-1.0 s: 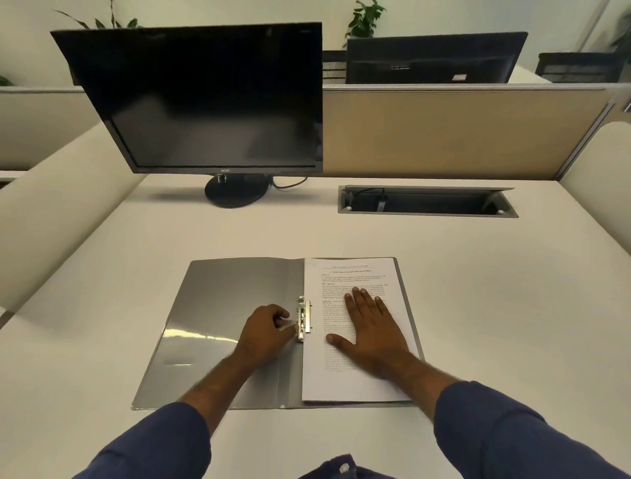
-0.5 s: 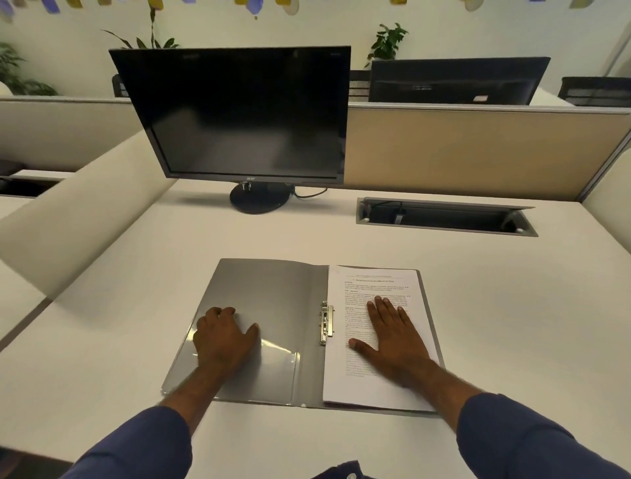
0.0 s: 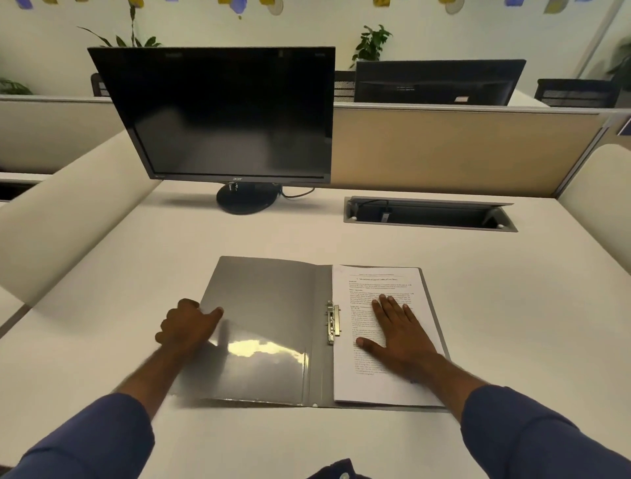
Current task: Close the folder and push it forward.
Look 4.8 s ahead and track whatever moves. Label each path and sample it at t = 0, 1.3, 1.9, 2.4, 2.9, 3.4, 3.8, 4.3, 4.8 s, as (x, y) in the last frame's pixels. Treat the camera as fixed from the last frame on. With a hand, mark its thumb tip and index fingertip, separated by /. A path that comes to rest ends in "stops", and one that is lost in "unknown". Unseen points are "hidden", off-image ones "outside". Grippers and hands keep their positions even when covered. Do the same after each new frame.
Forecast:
gray clip folder: (315, 332) (392, 321) (395, 334) (389, 334) (379, 317) (358, 273) (340, 243) (304, 236) (299, 231)
left hand: (220, 309)/(196, 308) (360, 296)/(358, 299) (348, 328)/(320, 312) (355, 345)/(340, 345) (339, 337)/(329, 317) (316, 298)/(305, 281) (295, 274)/(294, 259) (265, 277)/(261, 259) (256, 266)/(253, 251)
right hand: (360, 337)/(377, 297) (432, 311)/(422, 307) (446, 324)/(450, 332) (415, 349)/(448, 326) (413, 331)/(446, 323) (405, 317)/(402, 304) (377, 283)/(381, 270) (334, 271)/(339, 260) (320, 263)/(334, 263)

